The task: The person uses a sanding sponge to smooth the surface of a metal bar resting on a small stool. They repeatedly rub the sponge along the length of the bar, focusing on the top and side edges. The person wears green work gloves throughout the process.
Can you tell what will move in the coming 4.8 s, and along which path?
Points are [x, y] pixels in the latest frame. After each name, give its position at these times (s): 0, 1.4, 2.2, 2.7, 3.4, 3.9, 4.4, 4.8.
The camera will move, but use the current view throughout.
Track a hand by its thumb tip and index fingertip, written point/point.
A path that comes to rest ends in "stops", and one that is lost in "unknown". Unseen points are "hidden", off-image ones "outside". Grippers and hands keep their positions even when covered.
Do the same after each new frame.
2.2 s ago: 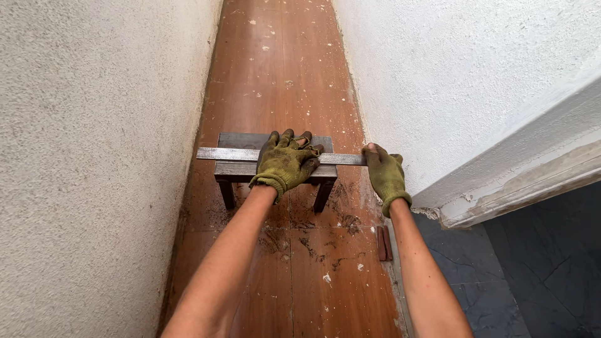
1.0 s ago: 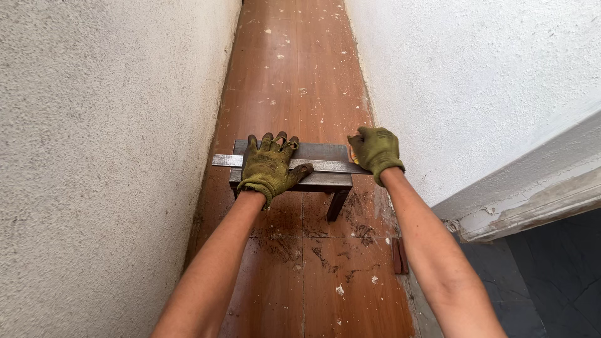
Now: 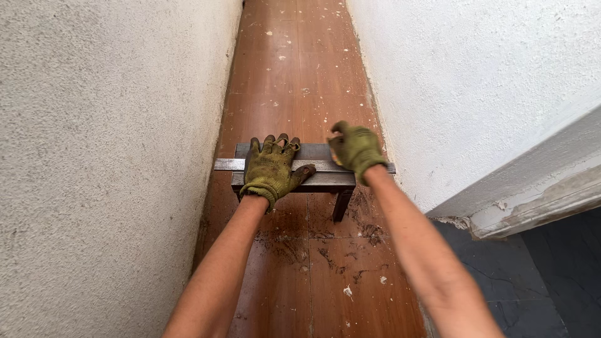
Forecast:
orange sanding sponge: [337, 156] [315, 162] [329, 157] [337, 154] [351, 156] [304, 155] [326, 157] [299, 157]
left hand: [313, 170]/[295, 141] [308, 170]/[295, 143] [307, 169]/[290, 140] [307, 173]/[284, 128] [308, 167]/[284, 124] [250, 152]/[230, 137] [249, 150]/[233, 134] [248, 150]/[232, 131]
right hand: [333, 140]/[334, 133] [310, 142]/[311, 141] [304, 134]/[300, 125] [335, 133]/[335, 125] [352, 136]/[352, 128] [302, 131]/[302, 126] [324, 140]/[323, 137] [294, 132]/[294, 127]

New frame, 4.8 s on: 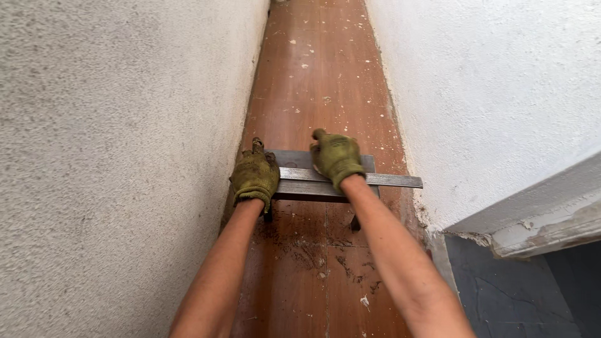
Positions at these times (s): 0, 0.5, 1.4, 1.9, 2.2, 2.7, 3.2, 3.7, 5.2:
orange sanding sponge: [318, 165] [352, 168] [361, 174] [299, 166] [324, 165] [309, 166] [333, 162] [293, 164] [382, 177]
left hand: [269, 156]/[254, 138] [269, 161]/[252, 140] [265, 159]/[254, 146] [267, 158]/[256, 147] [265, 158]/[255, 146] [265, 160]/[255, 144] [251, 152]/[229, 152] [257, 158]/[252, 166] [257, 163]/[247, 168]
right hand: [314, 141]/[315, 135] [355, 146]/[349, 143] [362, 154]/[358, 152] [297, 143]/[299, 140] [323, 146]/[321, 140] [305, 143]/[306, 141] [334, 140]/[333, 138] [290, 144]/[293, 139] [383, 159]/[380, 150]

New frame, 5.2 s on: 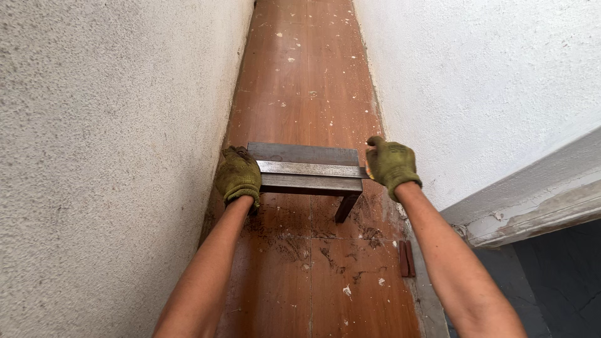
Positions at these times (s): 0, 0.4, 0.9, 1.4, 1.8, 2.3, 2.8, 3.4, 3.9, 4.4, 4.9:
orange sanding sponge: [372, 170] [269, 162] [357, 156] [293, 158] [348, 164] [296, 161] [368, 159] [314, 159] [335, 158] [324, 175] [346, 174]
left hand: [247, 154]/[237, 159] [250, 149]/[238, 153] [248, 153]/[240, 159] [249, 155]/[238, 158] [251, 155]/[243, 162] [251, 156]/[241, 159] [248, 154]/[239, 160] [252, 157]/[237, 151] [279, 167]/[270, 160] [285, 171]/[276, 161] [288, 171]/[280, 160]
right hand: [373, 152]/[370, 143] [264, 137]/[261, 131] [355, 136]/[353, 131] [292, 137]/[292, 129] [351, 146]/[351, 138] [296, 138]/[296, 134] [371, 139]/[371, 135] [316, 136]/[315, 129] [331, 141]/[341, 144] [320, 184]/[319, 163] [343, 177]/[343, 165]

